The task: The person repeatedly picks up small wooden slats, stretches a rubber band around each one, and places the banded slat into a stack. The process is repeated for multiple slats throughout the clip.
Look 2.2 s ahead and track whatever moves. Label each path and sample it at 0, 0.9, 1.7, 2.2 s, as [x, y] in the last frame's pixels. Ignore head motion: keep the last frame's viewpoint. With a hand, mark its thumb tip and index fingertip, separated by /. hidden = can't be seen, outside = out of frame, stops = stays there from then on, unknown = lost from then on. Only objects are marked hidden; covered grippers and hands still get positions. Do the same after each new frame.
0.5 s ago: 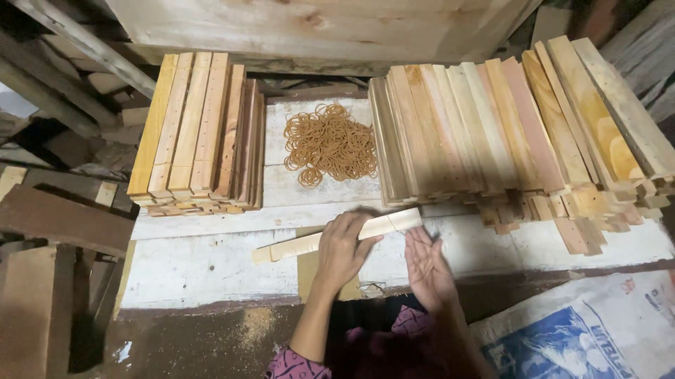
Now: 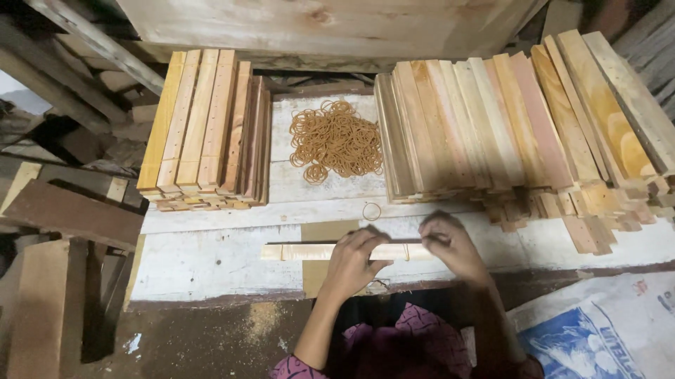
rubber-banded bundle of pale wooden slats: [348, 252] [367, 259] [229, 117] [225, 117]
left hand: [391, 262]/[388, 241] [388, 287]/[399, 275] [233, 151]/[238, 138] [218, 153]/[228, 138]
right hand: [419, 241]/[417, 232] [417, 283]/[403, 275] [239, 154]/[248, 135] [229, 153]/[239, 136]

